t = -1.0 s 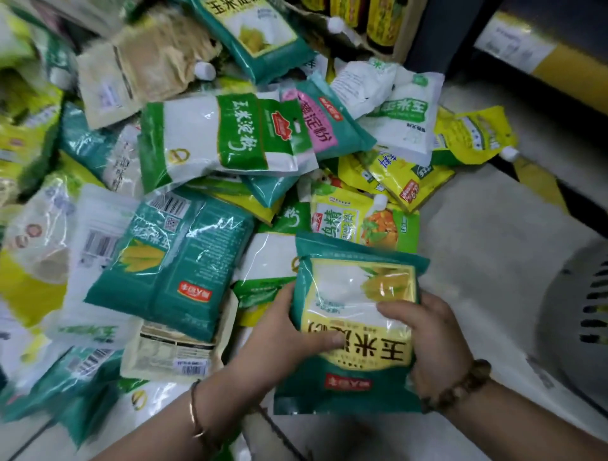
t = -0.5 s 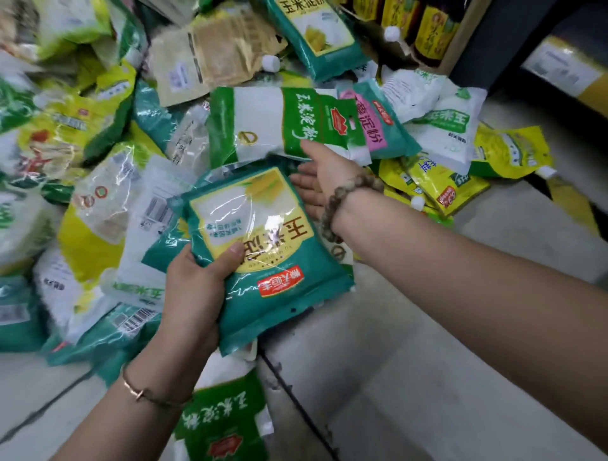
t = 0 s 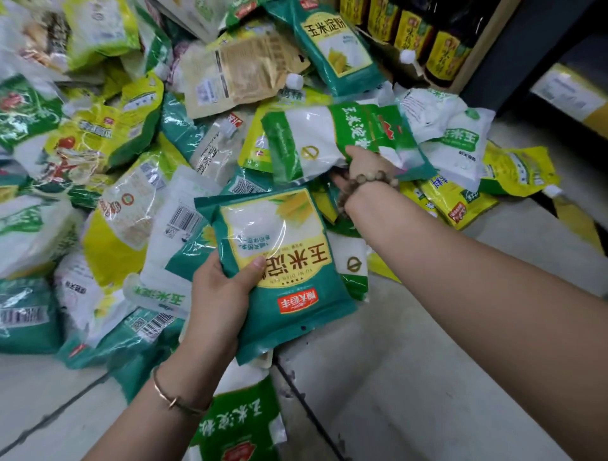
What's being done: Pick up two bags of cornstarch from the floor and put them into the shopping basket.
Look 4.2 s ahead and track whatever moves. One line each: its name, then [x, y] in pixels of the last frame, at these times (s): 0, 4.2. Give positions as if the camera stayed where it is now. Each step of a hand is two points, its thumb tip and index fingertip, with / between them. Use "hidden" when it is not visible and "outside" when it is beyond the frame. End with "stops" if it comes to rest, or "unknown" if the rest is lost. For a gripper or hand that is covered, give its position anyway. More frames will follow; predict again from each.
teal cornstarch bag with yellow label: [277, 263] outside
green and white cornstarch bag: [337, 141] outside
left hand: [264, 257]/[259, 248] outside
right hand: [345, 152]/[352, 152] outside

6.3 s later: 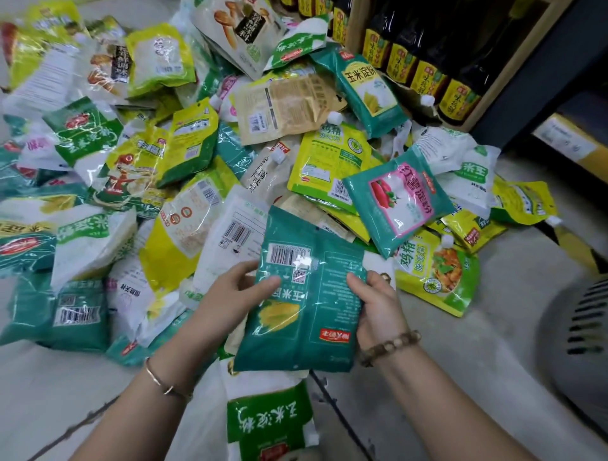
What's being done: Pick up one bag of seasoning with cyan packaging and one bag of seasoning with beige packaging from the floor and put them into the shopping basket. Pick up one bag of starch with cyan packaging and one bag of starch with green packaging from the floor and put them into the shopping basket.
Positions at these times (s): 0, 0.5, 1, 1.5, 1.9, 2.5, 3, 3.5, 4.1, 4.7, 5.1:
teal bag with barcode and corn picture: [304, 293] [236, 321] [239, 312] [349, 229] [480, 114] outside outside outside outside stops
cream-beige spouted seasoning pouch: [292, 307] [298, 292] [312, 303] [461, 221] outside hidden outside outside outside stops
left hand: [287, 279]/[273, 266] [221, 320]/[225, 313] [228, 312]/[232, 311] [326, 214]/[341, 232] [486, 87]/[505, 108] unknown
right hand: [340, 276]/[340, 276] [310, 308]/[318, 324] [306, 305]/[311, 306] [468, 213]/[473, 204] outside unknown

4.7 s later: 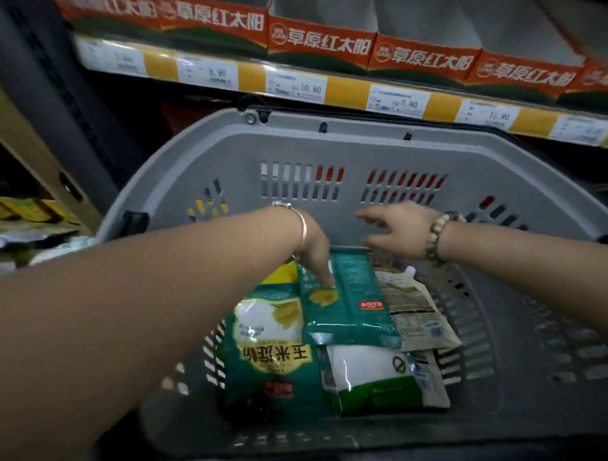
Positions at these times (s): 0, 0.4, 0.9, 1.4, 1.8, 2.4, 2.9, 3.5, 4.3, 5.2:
teal and pink sweet potato starch bag: outside outside outside [12, 369] [6, 381] outside outside outside outside [290, 302]
green and white cornstarch bag: outside outside outside outside outside outside [2, 442] outside hidden [392, 305]
left hand: [336, 282]/[311, 260] [92, 167]/[94, 92] outside outside outside outside outside outside unknown
right hand: [356, 237]/[349, 208] [127, 165]/[135, 96] outside [5, 389]/[45, 387] [28, 399]/[25, 390] outside outside/[40, 439] [17, 420]/[32, 396] outside [370, 291]/[379, 266]

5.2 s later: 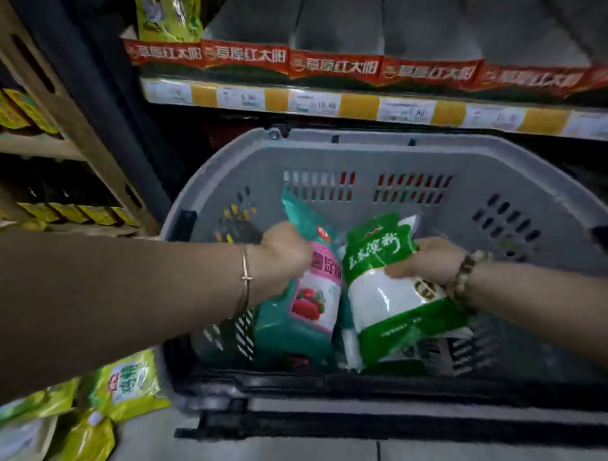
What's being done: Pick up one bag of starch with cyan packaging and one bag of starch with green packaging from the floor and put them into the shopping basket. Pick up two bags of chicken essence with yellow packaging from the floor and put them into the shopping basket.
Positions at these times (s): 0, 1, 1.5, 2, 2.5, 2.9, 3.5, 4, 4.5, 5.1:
teal and pink sweet potato starch bag: [306, 285] [278, 320] stops
green and white cornstarch bag: [394, 290] [362, 324] stops
yellow spouted chicken essence pouch: outside outside outside outside outside outside [1, 375] outside outside outside
yellow chicken essence bag with blue lettering: outside outside outside outside outside outside outside outside [23, 366] [50, 368]
left hand: [305, 246]/[301, 249] [289, 336]/[309, 295] [296, 347]/[305, 297] [215, 207]/[215, 168] outside outside outside outside outside outside
right hand: [376, 279]/[389, 259] [348, 375]/[331, 288] [351, 345]/[329, 283] [250, 225]/[260, 186] outside outside/[25, 363] outside/[33, 364] [25, 399]/[29, 391] [46, 356]/[91, 360] [67, 357]/[99, 329]

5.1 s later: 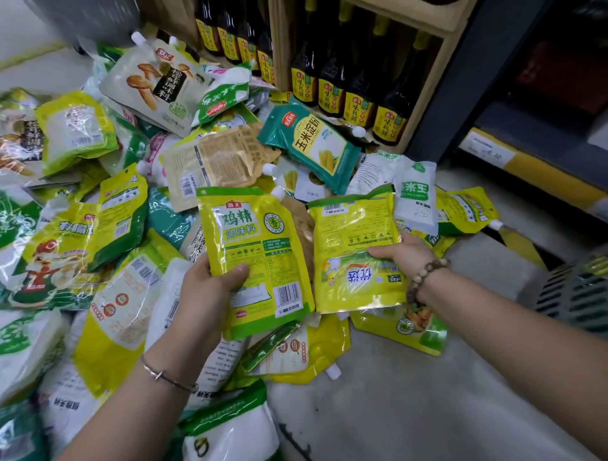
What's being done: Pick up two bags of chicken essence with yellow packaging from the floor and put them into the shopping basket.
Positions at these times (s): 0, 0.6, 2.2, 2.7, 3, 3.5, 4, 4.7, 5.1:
yellow spouted chicken essence pouch: [255, 261] [280, 215] outside outside outside outside stops
yellow chicken essence bag with blue lettering: [356, 252] [423, 219] outside outside outside outside stops
left hand: [246, 267]/[244, 250] [262, 201]/[261, 193] outside outside outside outside outside outside outside
right hand: [364, 249]/[379, 233] [430, 179]/[432, 187] outside outside unknown

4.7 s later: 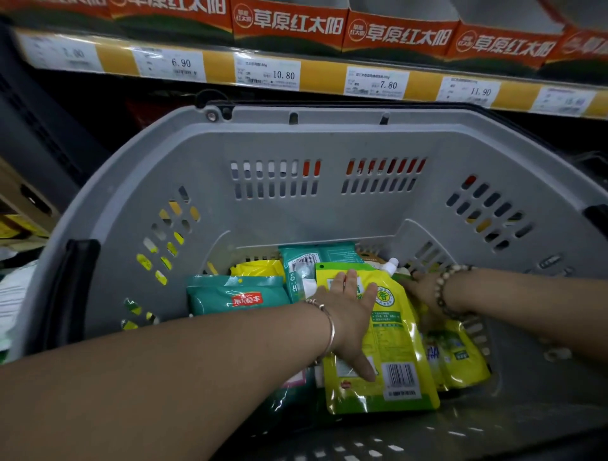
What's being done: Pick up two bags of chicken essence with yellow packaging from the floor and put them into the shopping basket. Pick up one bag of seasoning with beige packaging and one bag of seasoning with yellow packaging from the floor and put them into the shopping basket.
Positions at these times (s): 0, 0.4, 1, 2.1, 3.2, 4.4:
yellow-green seasoning pouch with food picture: hidden hidden [46, 448] [46, 448] [46, 448] [69, 443]
left hand: [369, 372]/[377, 275] [355, 288]/[338, 247] outside outside outside outside
right hand: [416, 334]/[400, 279] [381, 260]/[382, 233] outside outside outside [63, 425]/[76, 369]

